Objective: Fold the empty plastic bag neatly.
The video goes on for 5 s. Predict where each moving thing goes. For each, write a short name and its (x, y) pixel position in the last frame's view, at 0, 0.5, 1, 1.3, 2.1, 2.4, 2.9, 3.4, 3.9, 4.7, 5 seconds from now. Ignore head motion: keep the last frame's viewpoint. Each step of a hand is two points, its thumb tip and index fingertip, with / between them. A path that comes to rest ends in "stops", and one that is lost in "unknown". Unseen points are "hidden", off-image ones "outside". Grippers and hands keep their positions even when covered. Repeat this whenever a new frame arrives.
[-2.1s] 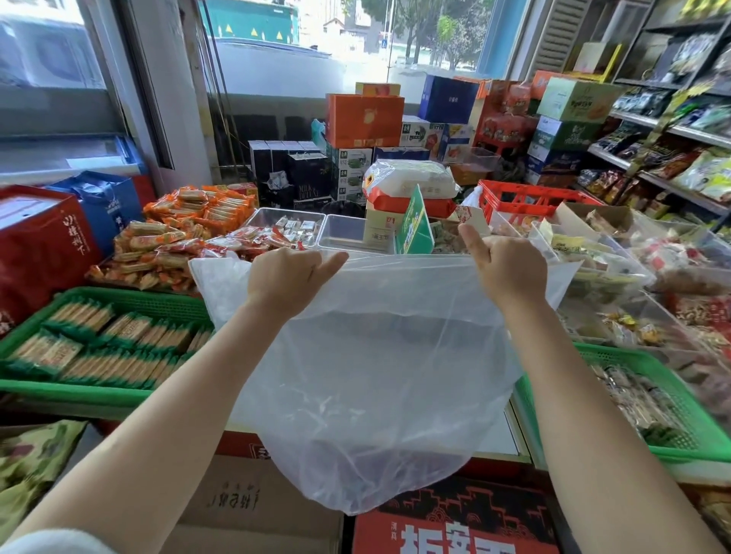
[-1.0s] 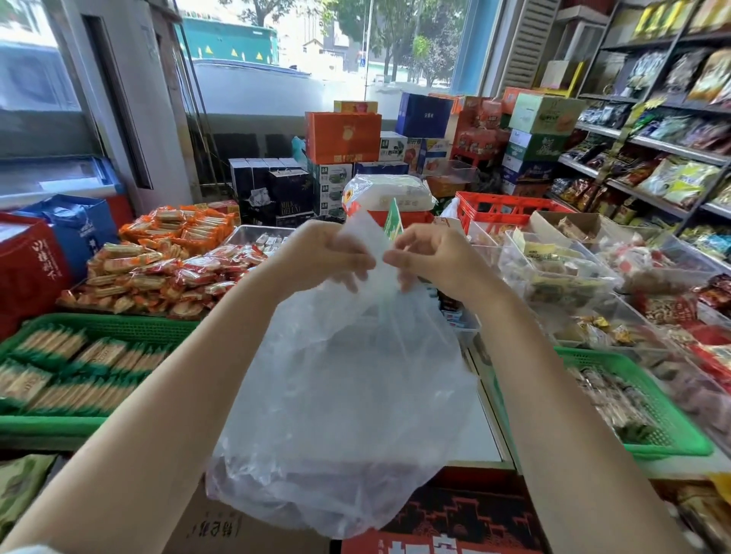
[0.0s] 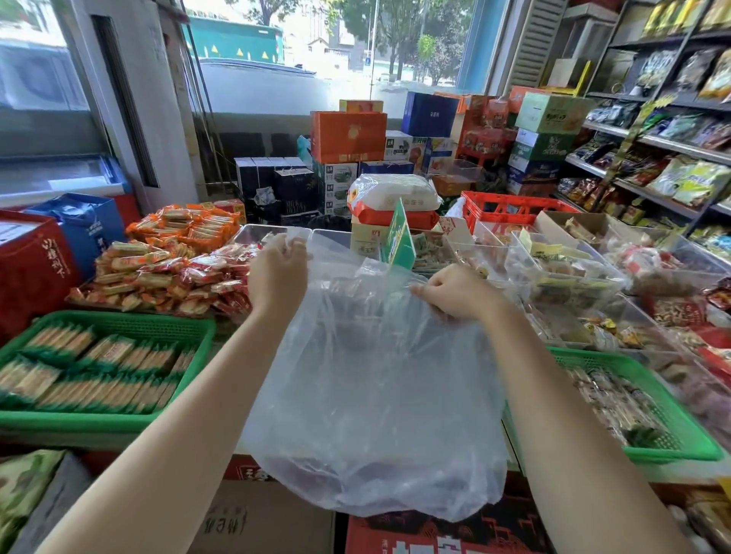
translucent plastic bag: (377, 383) (372, 413) (366, 419) (370, 419) (397, 382) (388, 406) (386, 413) (406, 410) (400, 426) (411, 488) (416, 501)
left hand: (297, 235)/(307, 251) (394, 293)/(388, 281) (385, 292)/(370, 298) (368, 277)/(354, 289) (337, 254)/(340, 266) (395, 259)/(409, 273) (392, 288)/(401, 282) (401, 267)/(399, 270) (392, 287)/(397, 286) (421, 366)/(420, 365) (423, 376)/(425, 370)
right hand: (412, 285)/(435, 311) (391, 276)/(391, 301) (387, 289)/(377, 308) (404, 312)/(415, 319) (499, 284)/(498, 288) (398, 277)/(395, 295) (430, 300)/(389, 277) (410, 281)/(429, 296) (410, 302)/(426, 307) (428, 356)/(431, 337) (434, 367)/(426, 350)

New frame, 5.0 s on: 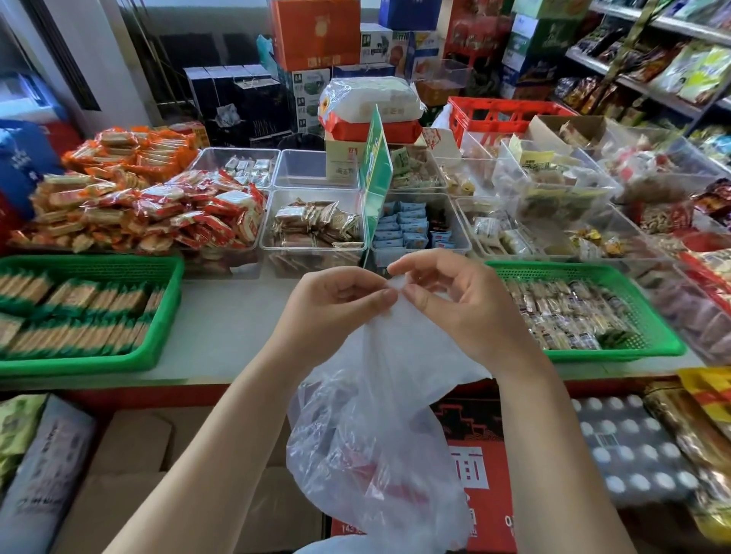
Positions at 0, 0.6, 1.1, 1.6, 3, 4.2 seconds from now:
translucent plastic bag: (383, 423) (397, 410) (404, 409) (390, 380) (384, 360) (398, 356)
left hand: (391, 298)/(392, 291) (387, 273)/(399, 283) (423, 285)/(426, 281) (332, 228)/(333, 220) (423, 242)/(363, 237) (393, 198)/(386, 217)
right hand: (402, 287)/(391, 269) (416, 287)/(428, 280) (418, 271)/(428, 266) (435, 286)/(453, 285) (448, 216)/(448, 218) (429, 222)/(427, 221)

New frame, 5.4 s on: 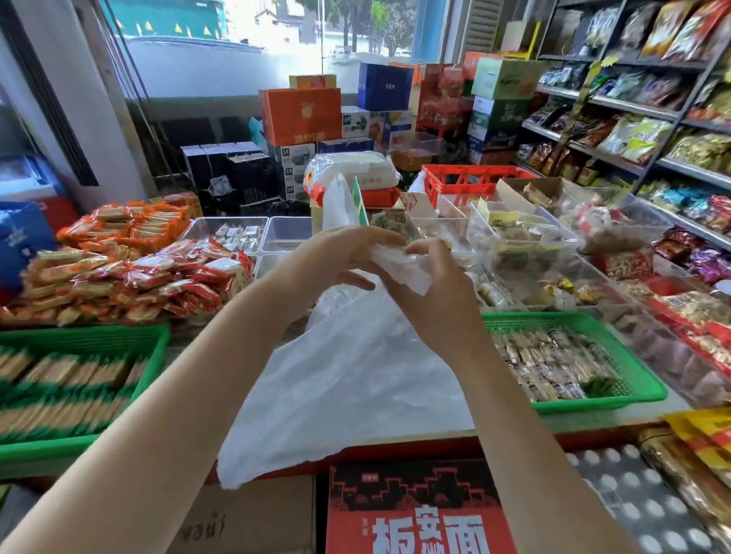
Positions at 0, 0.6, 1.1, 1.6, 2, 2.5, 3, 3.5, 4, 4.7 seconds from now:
translucent plastic bag: (348, 377) (341, 380) (343, 377) (363, 418) (382, 457) (436, 482) outside (386, 536) (391, 531) (410, 538)
left hand: (378, 249)/(403, 246) (374, 246)/(358, 252) (339, 238)/(321, 260) (339, 303)/(304, 312) (348, 354)/(351, 360) (338, 410)/(345, 419) (277, 519)/(274, 552) (317, 508)/(312, 475) (350, 493)/(347, 502) (412, 482)/(408, 495)
right hand: (376, 272)/(404, 255) (368, 256)/(363, 254) (348, 316)/(360, 301) (374, 332)/(378, 345) (385, 375)/(391, 388) (387, 405)/(404, 413) outside/(364, 523) (375, 497)/(376, 495) (438, 501)/(421, 473) (512, 489)/(507, 492)

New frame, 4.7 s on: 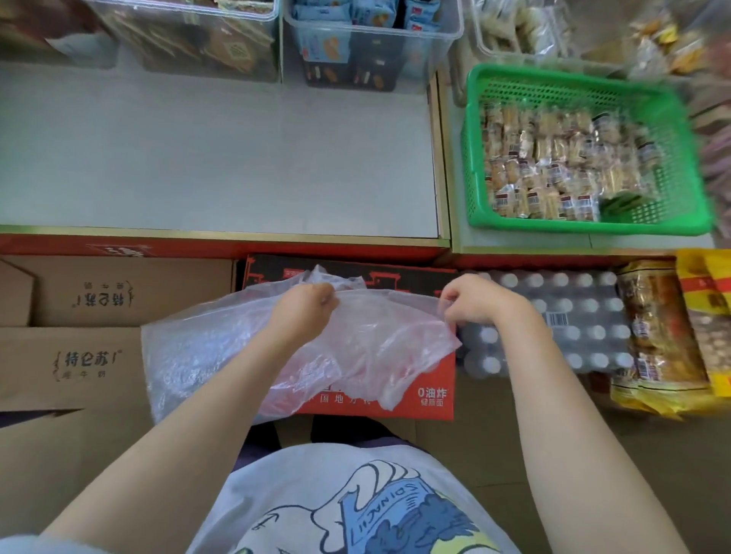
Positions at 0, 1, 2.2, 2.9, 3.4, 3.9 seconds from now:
translucent plastic bag: (314, 348) (316, 358) (344, 392) (320, 379) (329, 394) (296, 389)
left hand: (332, 293)/(324, 306) (317, 295)/(300, 279) (315, 354)/(302, 353) (287, 325)/(297, 317) (280, 354)/(286, 324) (249, 331)/(253, 330)
right hand: (450, 317)/(443, 319) (421, 319)/(417, 327) (344, 316)/(359, 315) (392, 271)/(400, 275) (347, 343)/(366, 339) (361, 349)/(379, 344)

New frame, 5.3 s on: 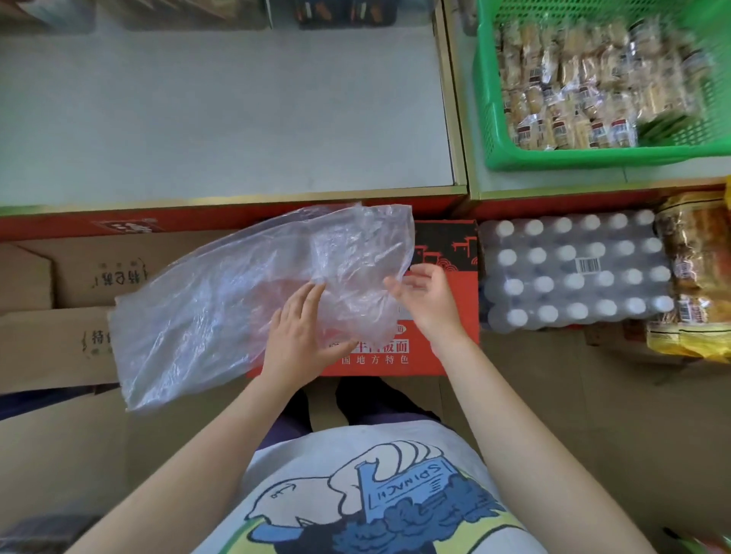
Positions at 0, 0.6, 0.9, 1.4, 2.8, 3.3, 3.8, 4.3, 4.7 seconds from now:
translucent plastic bag: (274, 297) (279, 303) (280, 303) (282, 306) (291, 352) (265, 219) (289, 284) (298, 290) (296, 288)
left hand: (353, 339)/(322, 284) (336, 354)/(315, 289) (333, 356)/(314, 290) (349, 350)/(325, 282) (298, 318)/(278, 292) (232, 240)/(253, 220) (337, 328)/(319, 286) (346, 341)/(325, 289) (373, 292)/(367, 285)
right hand: (385, 277)/(411, 267) (399, 305)/(423, 302) (449, 307)/(449, 310) (433, 283)/(433, 290) (369, 311)/(386, 290) (432, 238)/(433, 221) (402, 308)/(428, 292) (429, 318)/(436, 321) (424, 295)/(424, 300)

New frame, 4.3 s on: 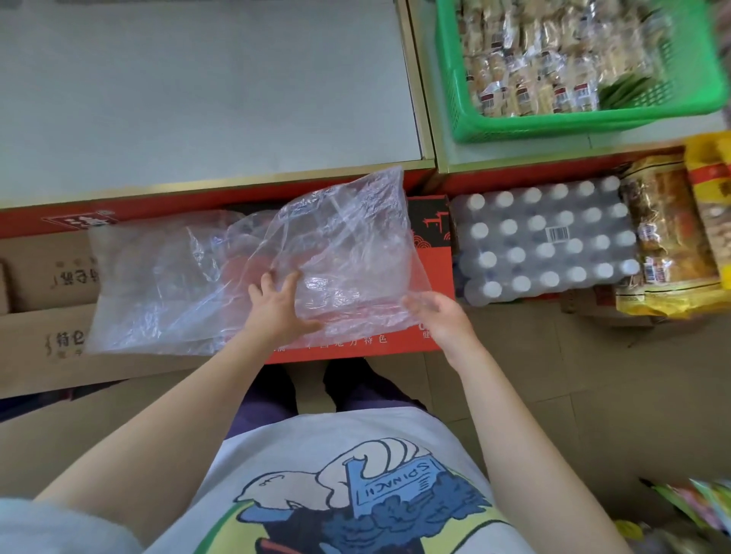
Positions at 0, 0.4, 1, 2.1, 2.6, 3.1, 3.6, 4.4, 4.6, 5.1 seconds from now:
translucent plastic bag: (268, 274) (263, 271) (250, 262) (273, 279) (265, 278) (259, 286) (258, 287) (254, 281) stops
left hand: (322, 324)/(297, 273) (344, 271)/(338, 265) (261, 240)/(255, 213) (313, 250)/(287, 262) (321, 271)/(285, 254) (323, 263)/(305, 283) (331, 273)/(306, 249) (328, 277)/(271, 223) (331, 282)/(262, 231) (333, 287)/(274, 238)
right hand: (402, 294)/(410, 297) (394, 271)/(396, 276) (341, 223)/(360, 207) (404, 274)/(409, 261) (356, 267)/(369, 278) (352, 283)/(355, 272) (396, 251)/(400, 256) (349, 255)/(360, 254) (362, 210)/(373, 197) (336, 196)/(344, 199)

